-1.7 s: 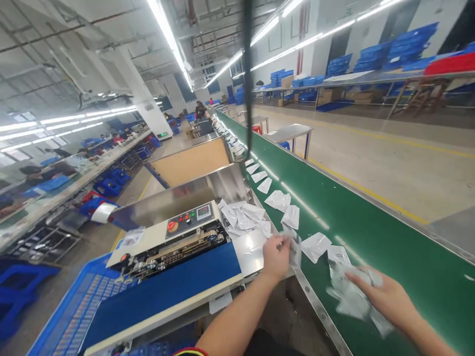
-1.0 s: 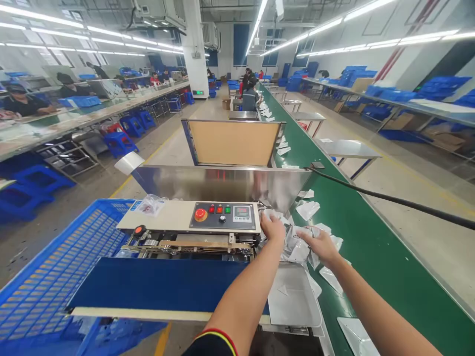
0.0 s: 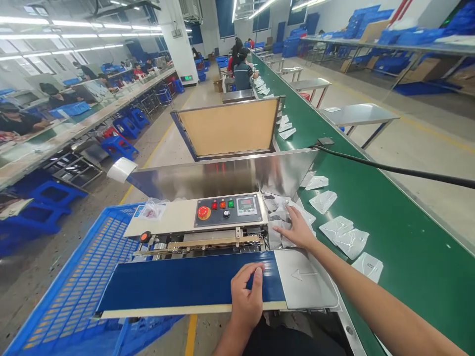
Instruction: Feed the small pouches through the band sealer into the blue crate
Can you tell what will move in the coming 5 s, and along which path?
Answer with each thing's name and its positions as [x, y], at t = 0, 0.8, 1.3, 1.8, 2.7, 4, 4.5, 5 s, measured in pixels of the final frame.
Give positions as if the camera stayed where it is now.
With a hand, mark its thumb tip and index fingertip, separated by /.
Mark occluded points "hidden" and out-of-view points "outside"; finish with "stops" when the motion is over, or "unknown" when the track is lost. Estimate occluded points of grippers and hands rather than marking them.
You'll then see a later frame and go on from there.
bunch of white pouches: hidden outside outside [409, 339] [354, 254] [293, 225] stops
white pouch: hidden hidden hidden hidden hidden [380, 270] [373, 263] [367, 257]
left hand: [258, 268]/[265, 266] [311, 286]/[309, 287] [307, 289]/[306, 290] [261, 299]/[260, 295] [236, 297]/[238, 293] [203, 282]/[206, 277] [209, 303]/[210, 300] [243, 308]/[246, 304]
right hand: [275, 225]/[285, 204] outside unknown

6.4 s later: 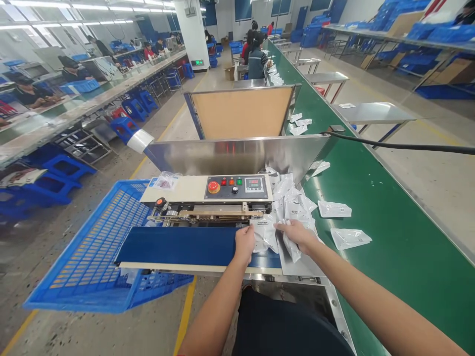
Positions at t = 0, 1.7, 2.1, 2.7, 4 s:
white pouch: [265, 233] [166, 223] [166, 223] hidden hidden
white pouch: [291, 245] [245, 231] [245, 231] [245, 231] hidden
white pouch: [350, 238] [350, 238] [364, 250] [297, 245] [210, 230]
white pouch: [334, 210] [334, 210] [334, 210] [334, 210] [374, 252]
left hand: [258, 220]/[258, 233] [226, 229]/[225, 228] [239, 247]/[240, 245] [285, 235]/[289, 242] [251, 240]/[252, 237]
right hand: [273, 224]/[280, 228] [327, 226]/[325, 233] [364, 243]/[369, 254] [297, 239]/[293, 242] [365, 247]/[370, 261]

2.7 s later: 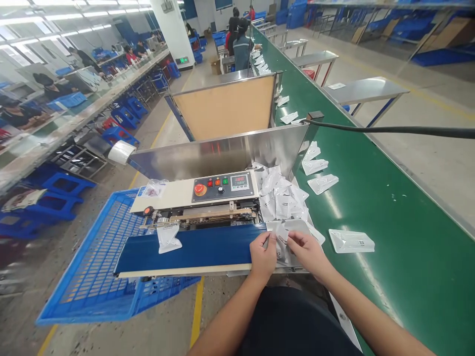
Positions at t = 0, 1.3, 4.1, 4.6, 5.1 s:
white pouch: [281, 242] [199, 234] hidden hidden hidden
white pouch: [351, 241] [358, 242] [135, 235] [135, 235] hidden
white pouch: [322, 184] [322, 184] [277, 236] [242, 230] [207, 232]
white pouch: [315, 166] [315, 166] [315, 166] [315, 166] [342, 213]
left hand: [273, 231]/[279, 237] [240, 241]/[243, 237] [266, 222]/[269, 231] [226, 225]/[225, 225] [230, 242]/[229, 240]
right hand: [284, 235]/[283, 237] [355, 234]/[361, 247] [284, 225]/[290, 236] [289, 207]/[289, 212] [343, 215]/[345, 221]

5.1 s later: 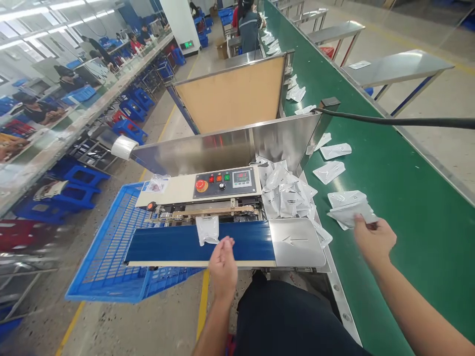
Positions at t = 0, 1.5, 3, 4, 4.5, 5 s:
white pouch: [353, 215] [214, 229] [214, 229] hidden hidden hidden
white pouch: hidden [369, 236] [124, 245] [124, 245] [124, 245] hidden
white pouch: [346, 199] [346, 199] [366, 247] [255, 228] [219, 230] [219, 230]
white pouch: [329, 172] [329, 172] [329, 172] [329, 172] [310, 213] [293, 249]
left hand: [230, 241]/[230, 237] [213, 241]/[215, 237] [224, 237]/[227, 233] [246, 216]/[249, 223] [213, 236]/[215, 234] [291, 246]/[290, 233]
right hand: [354, 215]/[356, 221] [372, 224]/[372, 234] [372, 230]/[373, 240] [265, 212]/[269, 216] unknown

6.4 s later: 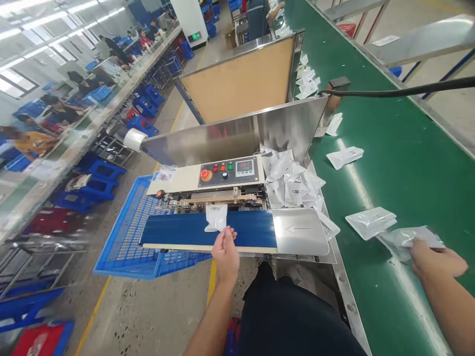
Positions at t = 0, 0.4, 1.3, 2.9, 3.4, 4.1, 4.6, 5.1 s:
white pouch: [408, 240] [302, 230] [236, 217] [236, 217] hidden hidden hidden hidden
white pouch: [344, 156] [344, 156] [344, 156] [344, 156] [322, 181] [284, 222] [266, 222] [196, 217]
left hand: [228, 230]/[230, 227] [291, 229]/[292, 222] [220, 212]/[222, 212] [223, 211]/[225, 211] [202, 235]/[204, 235] [279, 216]/[285, 226] [268, 207]/[270, 220] [228, 214]/[229, 214]
right hand: [408, 229]/[413, 231] [310, 226]/[316, 228] unknown

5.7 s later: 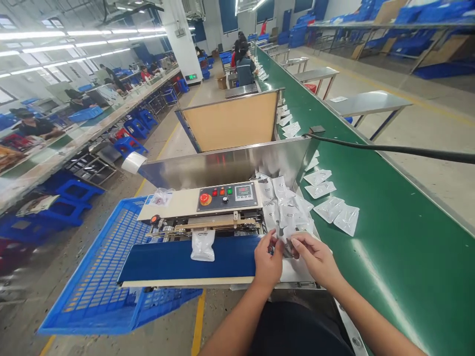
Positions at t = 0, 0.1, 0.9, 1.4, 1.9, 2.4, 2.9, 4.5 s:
white pouch: [288, 240] [292, 240] [129, 263] [129, 263] [129, 263] [129, 263] hidden hidden
white pouch: hidden hidden [276, 187] [281, 218] [286, 253] [242, 242] [209, 242] hidden
white pouch: [347, 220] [347, 220] [347, 220] [347, 220] [347, 220] [347, 220] [400, 253] [210, 244]
white pouch: [330, 209] [330, 209] [330, 209] [330, 209] [330, 209] [330, 209] [330, 209] [375, 264]
left hand: [281, 239]/[283, 236] [281, 239]/[286, 242] [224, 241]/[223, 238] [260, 241]/[258, 231] [277, 239]/[279, 252] [231, 235]/[229, 235] [245, 253]/[245, 250] [280, 251]/[281, 245]
right hand: [290, 240]/[288, 241] [294, 240]/[289, 238] [271, 193]/[274, 195] [285, 212]/[284, 214] [293, 240]/[300, 254] [295, 225]/[294, 228] [400, 251]/[395, 260] [379, 262]/[388, 270]

